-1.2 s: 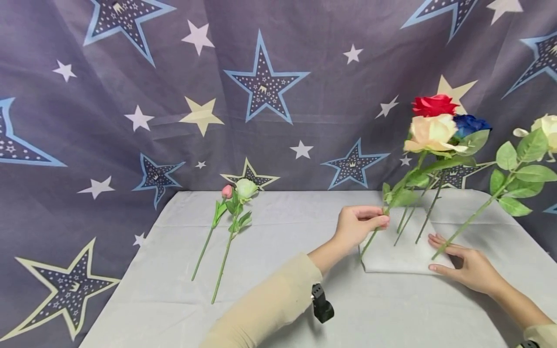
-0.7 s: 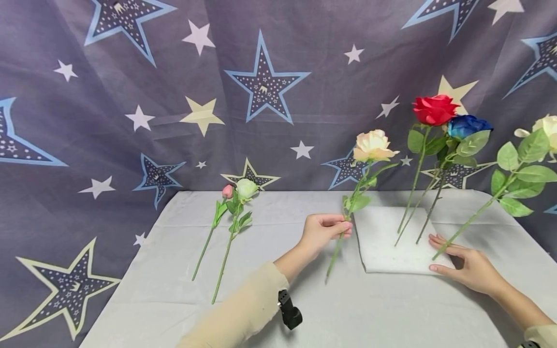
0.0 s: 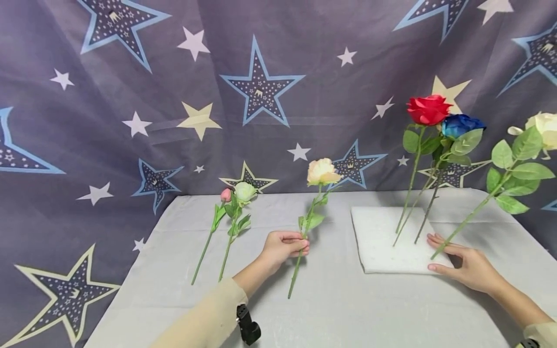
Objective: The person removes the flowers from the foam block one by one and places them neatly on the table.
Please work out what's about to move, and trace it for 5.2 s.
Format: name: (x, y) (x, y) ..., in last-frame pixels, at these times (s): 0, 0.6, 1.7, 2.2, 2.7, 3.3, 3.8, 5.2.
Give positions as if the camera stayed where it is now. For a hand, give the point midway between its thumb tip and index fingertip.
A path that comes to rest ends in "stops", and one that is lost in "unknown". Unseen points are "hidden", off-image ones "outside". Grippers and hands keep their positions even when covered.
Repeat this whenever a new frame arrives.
peach rose with green stem: (312, 211) (274, 218) (265, 227) (270, 224) stops
blue rose: (437, 168) (437, 168) (437, 168) (437, 168) (437, 168) (437, 168) (437, 168) (364, 165)
left hand: (301, 240) (266, 238) (255, 244) (255, 232) (288, 215) (369, 207) (406, 211) (367, 202)

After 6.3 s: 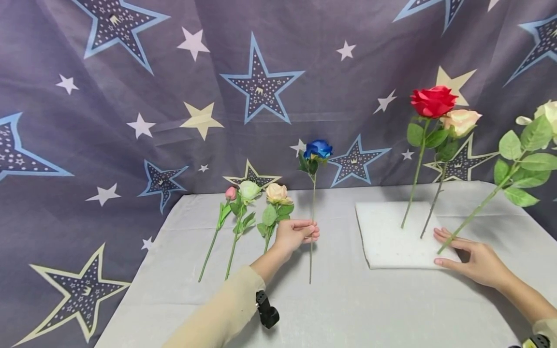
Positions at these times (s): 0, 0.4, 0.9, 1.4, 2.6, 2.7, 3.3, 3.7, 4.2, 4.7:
blue rose: (314, 193) (304, 205) (294, 221) (295, 221) (299, 211) stops
red rose: (422, 150) (422, 150) (422, 150) (422, 150) (422, 150) (422, 150) (422, 150) (421, 147) (414, 154) (400, 156)
left hand: (310, 225) (299, 235) (292, 241) (289, 241) (357, 201) (365, 198) (403, 187) (413, 188) (408, 186) (402, 185)

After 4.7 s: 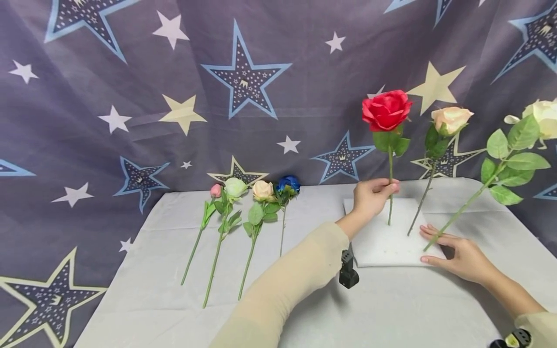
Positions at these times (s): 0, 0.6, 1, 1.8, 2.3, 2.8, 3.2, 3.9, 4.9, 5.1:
red rose: (390, 155) (392, 156) (395, 158) (388, 159) (400, 158) (384, 149) (353, 157) (317, 192) (306, 220) (310, 221)
left hand: (391, 183) (390, 184) (391, 186) (388, 186) (395, 184) (384, 180) (355, 188) (313, 213) (300, 233) (300, 232)

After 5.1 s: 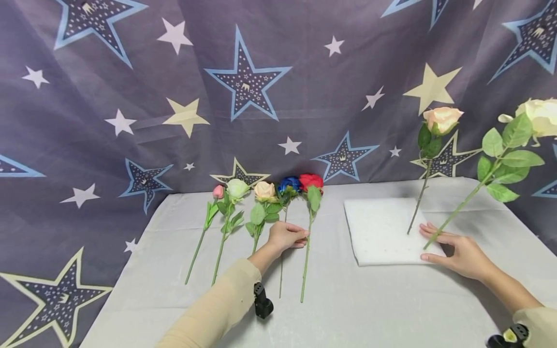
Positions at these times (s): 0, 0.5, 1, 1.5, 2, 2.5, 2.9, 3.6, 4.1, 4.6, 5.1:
peach rose with dark stem: (429, 162) (429, 162) (429, 162) (429, 162) (429, 162) (424, 162) (400, 167) (389, 166) (375, 177) (339, 216) (320, 217)
left hand: (302, 231) (301, 227) (327, 213) (379, 196) (405, 201) (413, 206) (403, 196) (396, 181) (374, 190) (338, 223) (319, 225)

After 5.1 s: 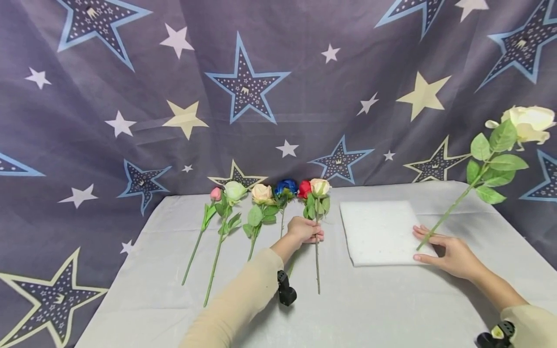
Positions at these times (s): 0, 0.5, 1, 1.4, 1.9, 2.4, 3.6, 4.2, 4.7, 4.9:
large cream rose: (485, 167) (485, 167) (485, 167) (485, 167) (485, 167) (485, 167) (480, 162) (421, 149) (361, 153) (349, 155)
left hand: (316, 226) (321, 228) (319, 223) (327, 211) (377, 205) (419, 213) (431, 222) (408, 204) (357, 201) (346, 202)

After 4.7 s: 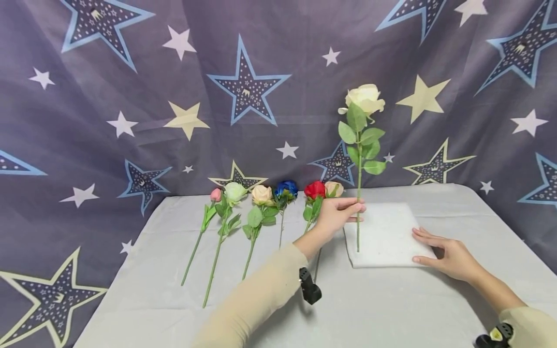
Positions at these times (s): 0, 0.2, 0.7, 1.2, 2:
large cream rose: (360, 155) (349, 157) (323, 169) (303, 203) (291, 226)
left hand: (356, 202) (345, 204) (319, 215) (296, 241) (284, 254)

